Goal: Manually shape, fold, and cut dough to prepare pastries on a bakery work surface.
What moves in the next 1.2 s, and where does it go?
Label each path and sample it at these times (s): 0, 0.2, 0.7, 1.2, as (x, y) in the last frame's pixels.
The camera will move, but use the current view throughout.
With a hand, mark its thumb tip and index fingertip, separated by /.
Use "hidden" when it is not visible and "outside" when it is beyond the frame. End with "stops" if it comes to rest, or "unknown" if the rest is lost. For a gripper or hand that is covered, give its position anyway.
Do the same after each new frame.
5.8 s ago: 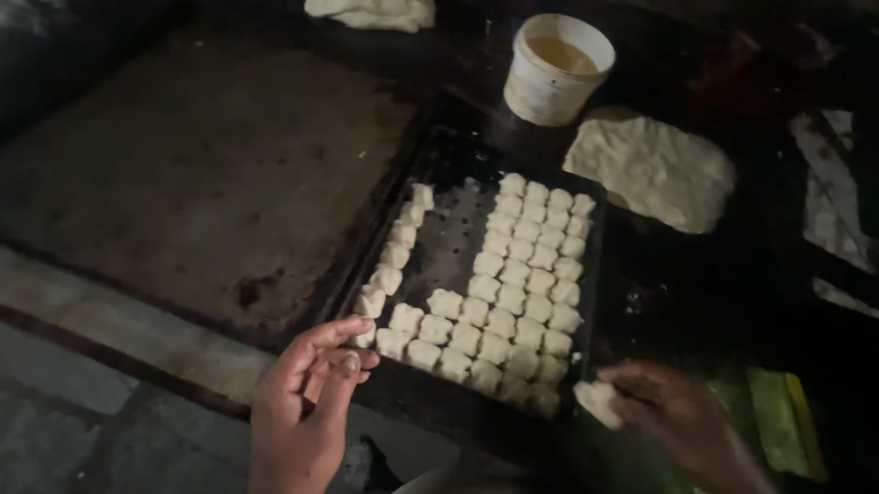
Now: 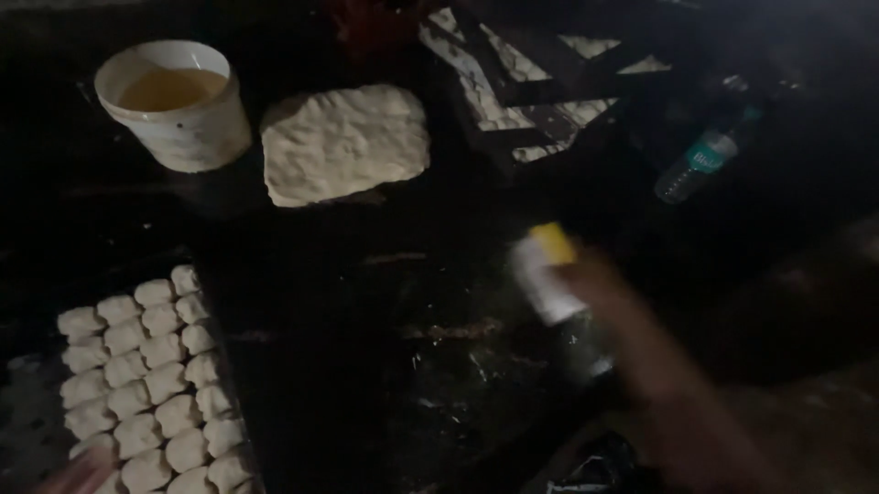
yellow-handled metal dough scraper: (549, 273) (318, 420) (581, 312) (369, 457)
left hand: (101, 455)/(100, 426) (231, 404)/(225, 374) outside/(134, 486) outside/(295, 467)
right hand: (555, 275)/(560, 262) (347, 438)/(347, 411) (589, 314)/(575, 310) (365, 449)/(375, 420)

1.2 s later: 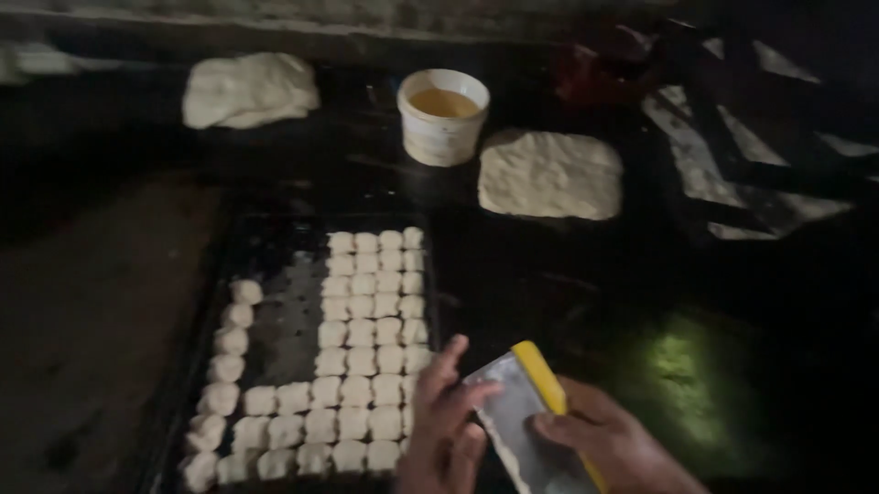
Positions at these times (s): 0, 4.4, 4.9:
right hand: (535, 407)/(535, 394) (599, 159)/(616, 163) (606, 143)/(592, 138)

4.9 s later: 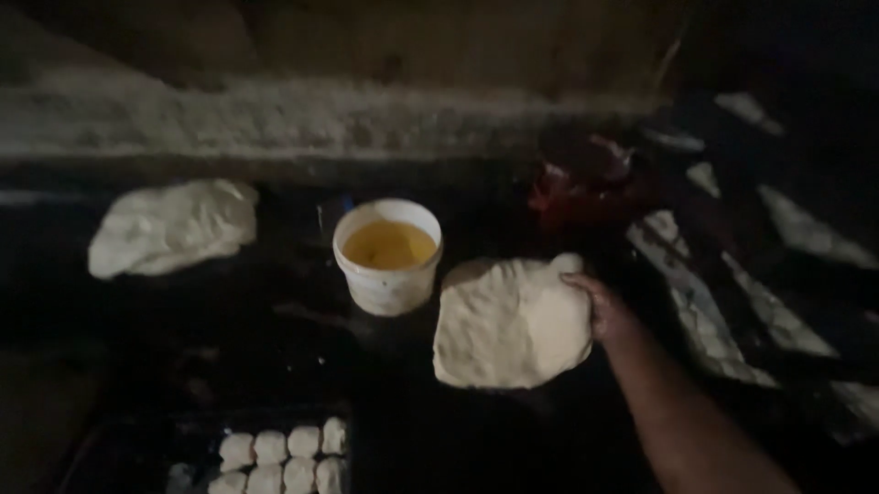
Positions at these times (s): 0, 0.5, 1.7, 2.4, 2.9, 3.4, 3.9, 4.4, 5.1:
flat rectangular dough slab: (512, 322) (464, 444) outside outside outside outside outside outside outside
right hand: (578, 282)/(562, 269) (624, 481)/(585, 382) outside/(513, 410) (523, 491)/(552, 426) outside/(456, 478) outside outside unknown

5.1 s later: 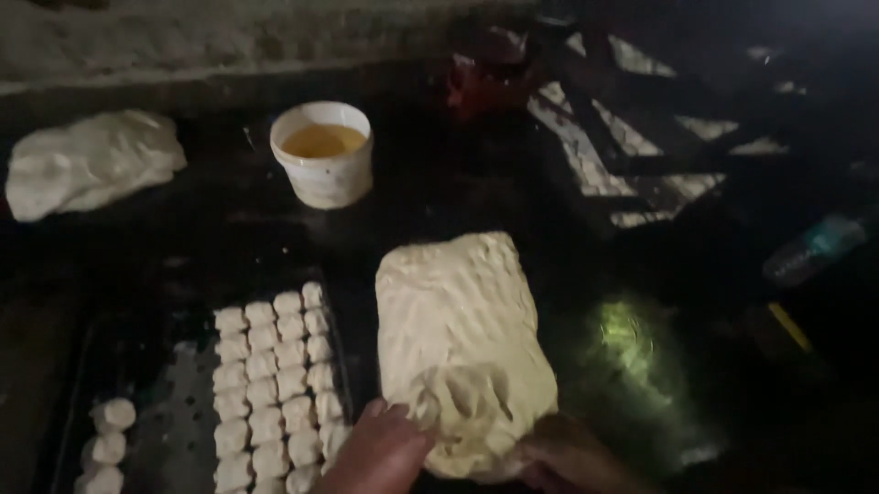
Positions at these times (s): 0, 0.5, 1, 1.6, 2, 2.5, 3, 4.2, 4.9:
flat rectangular dough slab: (464, 354) (457, 288) (477, 290) (534, 318) (526, 316) (524, 311) (521, 322) (505, 330) (521, 345)
left hand: (411, 446)/(417, 434) (402, 233)/(377, 217) (428, 267)/(425, 237) (529, 357)/(507, 324) (534, 326)/(502, 286) (527, 308)/(497, 277) (487, 283)/(471, 282) (492, 411)/(486, 362) (476, 405)/(484, 368)
right hand: (525, 468)/(521, 455) (504, 232)/(515, 216) (541, 254)/(521, 233) (606, 332)/(577, 307) (517, 332)/(512, 284) (518, 320)/(510, 273) (483, 310)/(474, 286) (562, 320)/(582, 303) (541, 287)/(548, 236)

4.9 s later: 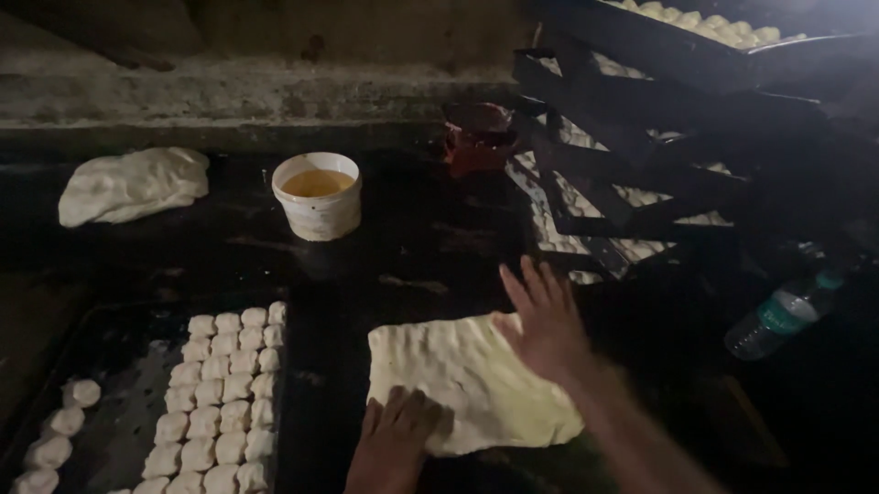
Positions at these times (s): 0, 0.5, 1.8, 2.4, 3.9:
flat rectangular dough slab: (470, 384) (485, 371) (470, 392) (475, 378) (468, 379)
left hand: (421, 440)/(435, 404) (420, 426)/(381, 420) (366, 293)/(367, 294) (428, 350)/(419, 323) (428, 451)/(419, 405)
right hand: (492, 329)/(504, 283) (479, 387)/(477, 344) (380, 374)/(376, 348) (445, 352)/(442, 313) (502, 437)/(490, 398)

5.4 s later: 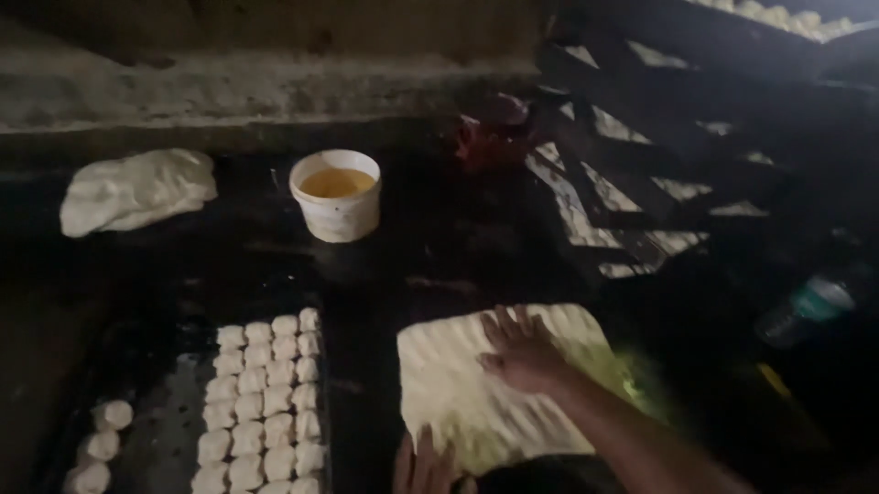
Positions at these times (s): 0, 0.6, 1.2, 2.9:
flat rectangular dough slab: (508, 387) (517, 391) (519, 382) (534, 386)
left hand: (472, 467)/(449, 427) (474, 356)/(453, 323) (518, 468)/(504, 412) outside
right hand: (482, 358)/(482, 317) (535, 337)/(540, 301) (584, 374)/(564, 364) outside

